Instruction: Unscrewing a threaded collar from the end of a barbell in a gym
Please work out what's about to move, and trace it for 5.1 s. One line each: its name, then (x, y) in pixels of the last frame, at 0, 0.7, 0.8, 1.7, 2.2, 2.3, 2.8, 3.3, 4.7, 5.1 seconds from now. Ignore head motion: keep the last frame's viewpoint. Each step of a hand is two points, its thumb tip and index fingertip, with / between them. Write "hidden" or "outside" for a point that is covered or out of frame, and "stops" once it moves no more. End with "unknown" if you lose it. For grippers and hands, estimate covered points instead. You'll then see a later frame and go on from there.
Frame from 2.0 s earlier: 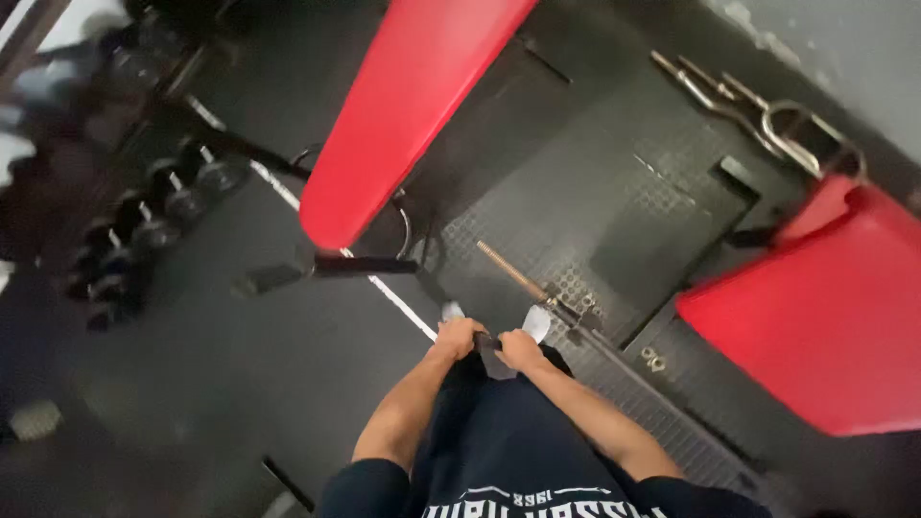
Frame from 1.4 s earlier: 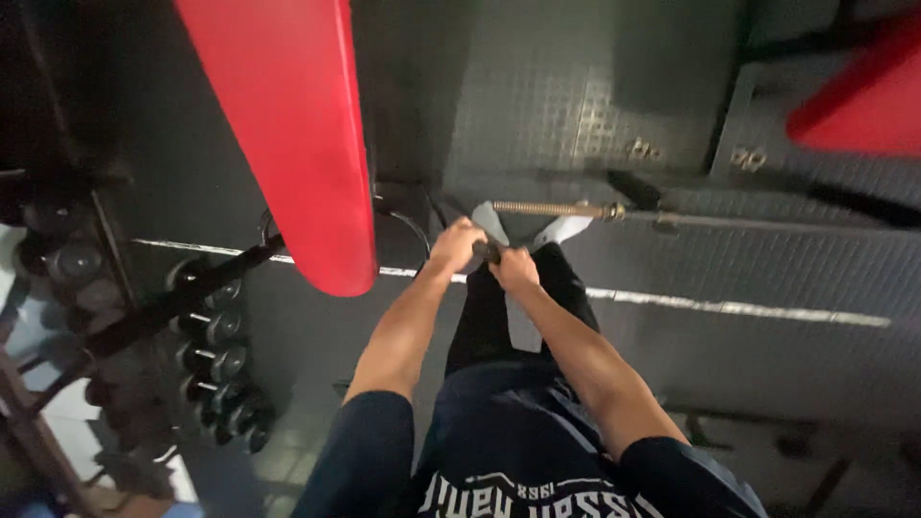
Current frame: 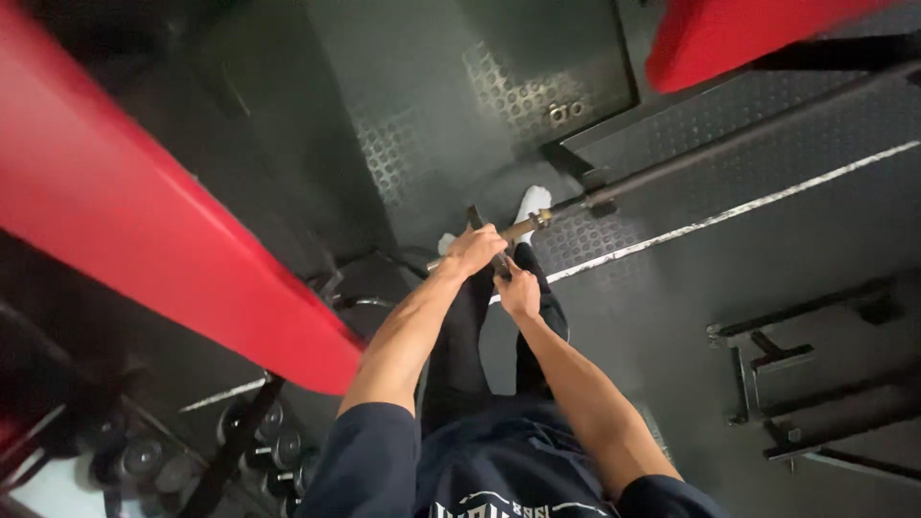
round iron weight plate: (488, 242) (446, 235) (428, 241) (290, 145) stops
dark hexagonal collar nut: (576, 109) (576, 109) (576, 109) (576, 109) (576, 109) (420, 160) (434, 166) (503, 214) (886, 320) outside
left hand: (498, 244)/(507, 256) (453, 247)/(460, 240) (427, 259)/(443, 247) (432, 301)/(437, 293) (433, 241)/(432, 242) (434, 240)/(425, 242) (449, 250)/(453, 237) (409, 283)/(414, 279) (682, 199)/(676, 194) (785, 141)/(775, 135)
right hand: (496, 279)/(505, 259) (465, 288)/(474, 262) (472, 299)/(474, 279) (510, 239)/(507, 228) (427, 158)/(426, 150) (422, 166)/(421, 154) (434, 170)/(441, 158) (495, 217)/(507, 218) (895, 325)/(876, 319) outside

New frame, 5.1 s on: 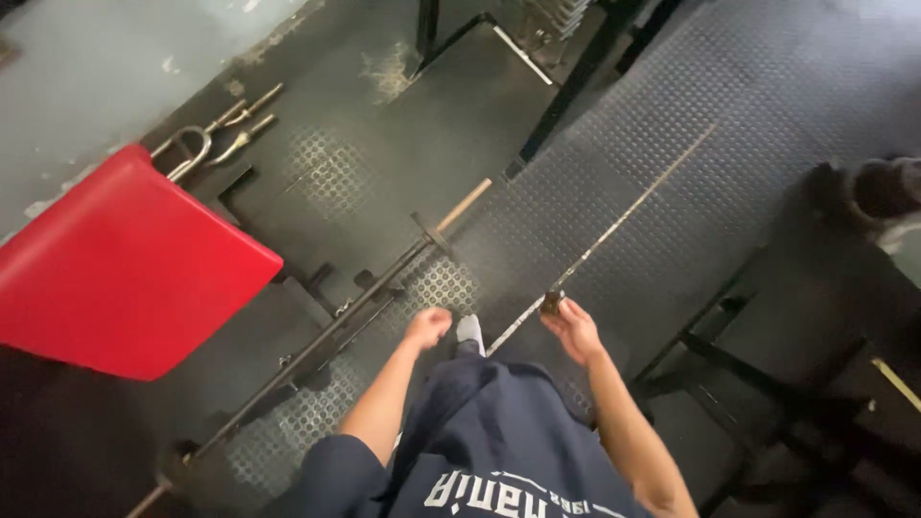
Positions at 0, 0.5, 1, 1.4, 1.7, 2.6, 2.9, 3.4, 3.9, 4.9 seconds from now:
dark hexagonal collar nut: (553, 302) (545, 149) (523, 105) (510, 106) (511, 110) (512, 119) (509, 122) (500, 168) (460, 247) (332, 290)
left hand: (452, 322)/(450, 316) (454, 270)/(449, 268) (458, 216)/(450, 215) (426, 197)/(421, 184) (441, 172)/(441, 165) (437, 180)/(430, 164) (436, 181)/(430, 164) (435, 182)/(425, 165) (445, 244)/(434, 242) (396, 341)/(395, 340)
right hand: (560, 301)/(556, 295) (551, 178)/(547, 177) (516, 139)/(512, 134) (501, 130)/(492, 119) (503, 134)/(494, 118) (505, 138)/(497, 122) (503, 139)/(496, 121) (495, 162)/(490, 162) (458, 241)/(448, 240) (390, 281)/(394, 280)

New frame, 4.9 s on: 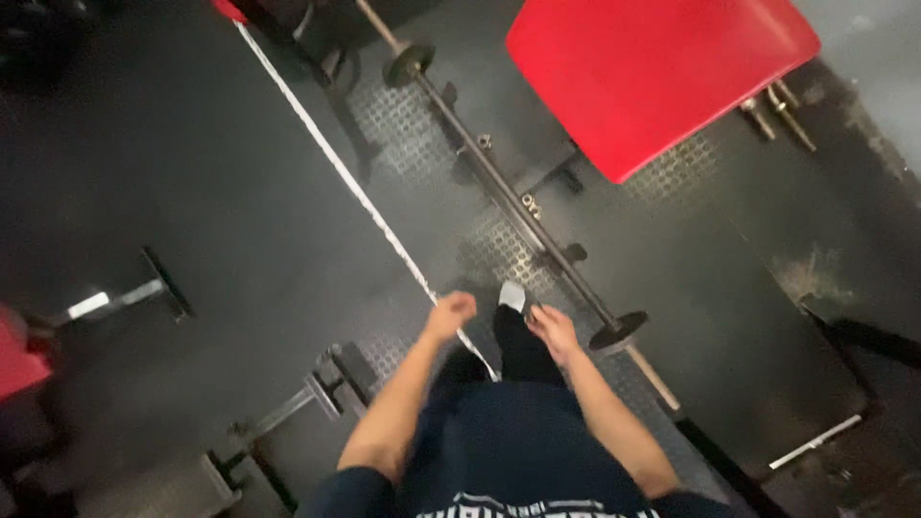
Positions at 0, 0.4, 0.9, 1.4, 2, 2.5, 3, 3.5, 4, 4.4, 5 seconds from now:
dark hexagonal collar nut: (532, 314) (493, 241) (462, 222) (492, 167) (517, 144) (535, 128) stops
star-shaped spinlock collar: (485, 141) (485, 141) (485, 141) (485, 141) (485, 141) (475, 127) (469, 177) (430, 197) (493, 322) (574, 444) (658, 478)
left hand: (473, 307)/(474, 302) (420, 261)/(421, 257) (387, 204)/(393, 202) (445, 174)/(447, 177) (461, 167)/(465, 172) (470, 161)/(467, 162) (462, 152)/(463, 152) (408, 188)/(422, 184) (478, 158)/(473, 161) (535, 313)/(543, 306) (694, 426)/(699, 413)
right hand: (534, 308)/(534, 307) (484, 235)/(495, 234) (448, 218)/(466, 214) (483, 156)/(493, 153) (497, 142)/(514, 130) (476, 122)/(472, 113) (480, 161)/(480, 160) (444, 177)/(443, 179) (510, 333)/(505, 319) (609, 477)/(597, 462) (709, 498)/(694, 488)

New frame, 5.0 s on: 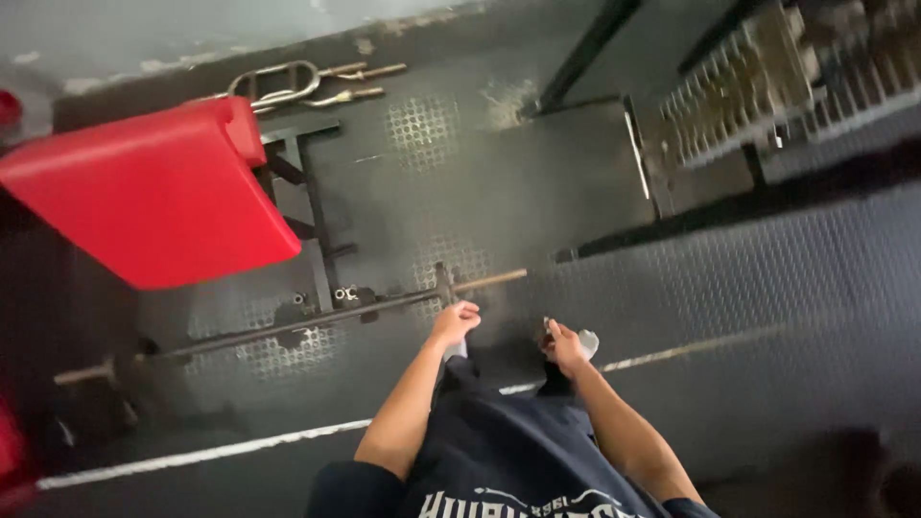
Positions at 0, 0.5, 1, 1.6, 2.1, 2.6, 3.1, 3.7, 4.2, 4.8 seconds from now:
star-shaped spinlock collar: (548, 335) (569, 279) (538, 236) (508, 240) stops
left hand: (480, 323)/(479, 311) (559, 358)/(556, 351) (512, 286)/(508, 278) (505, 297)/(500, 288) (512, 306)/(507, 296) stops
right hand: (551, 321)/(546, 324) (564, 264)/(557, 270) (541, 235)/(537, 225) (518, 258)/(518, 244) stops

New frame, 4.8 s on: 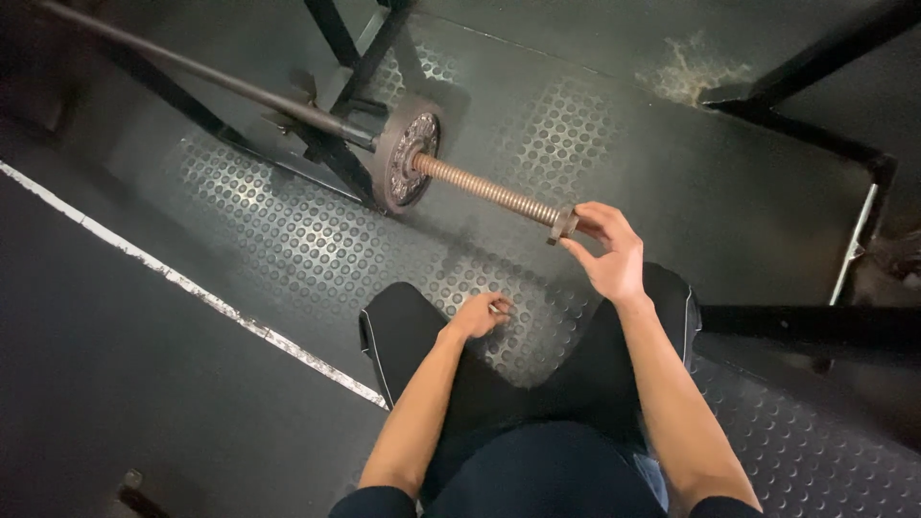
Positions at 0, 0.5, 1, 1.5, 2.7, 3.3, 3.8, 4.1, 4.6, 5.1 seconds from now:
left hand: (508, 322)/(509, 308) (510, 317)/(511, 305) (411, 151)/(396, 125) (405, 145)/(389, 119) (406, 155)/(390, 123) (403, 153)/(391, 123) (403, 156)/(389, 123) (402, 151)/(390, 122) (401, 148)/(389, 121) (491, 169)/(488, 168)
right hand: (563, 239)/(579, 210) (559, 238)/(575, 208) (563, 230)/(583, 192) (558, 236)/(580, 203) (558, 250)/(575, 200) (556, 240)/(564, 203) (551, 253)/(566, 203) (550, 246)/(564, 200) (552, 255)/(568, 202) (542, 248)/(564, 196)

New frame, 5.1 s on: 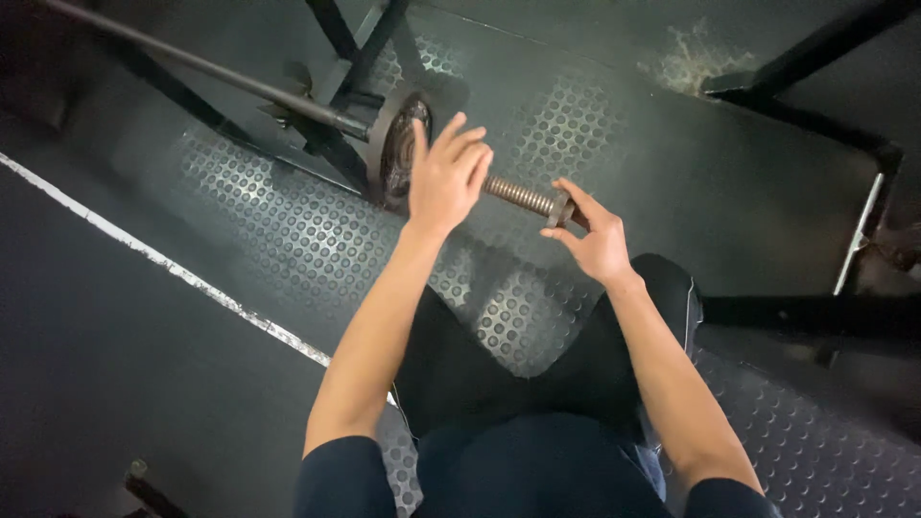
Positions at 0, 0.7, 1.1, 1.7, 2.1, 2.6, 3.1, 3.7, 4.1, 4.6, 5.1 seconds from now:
left hand: (488, 153)/(486, 151) (519, 166)/(516, 171) (518, 164)/(515, 169) (521, 164)/(514, 178) (520, 161)/(505, 182) (519, 163)/(503, 183) (519, 160)/(499, 188) (518, 161)/(501, 184) (520, 156)/(499, 182) (522, 159)/(500, 186) (512, 141)/(499, 176)
right hand: (540, 232)/(562, 179) (567, 194)/(563, 185) (545, 237)/(559, 178) (544, 231)/(558, 178) (558, 200)/(567, 179) (538, 235)/(564, 180) (553, 201)/(566, 178) (537, 240)/(565, 172) (565, 185)/(560, 184) (565, 179)/(554, 201) (535, 215)/(558, 169)

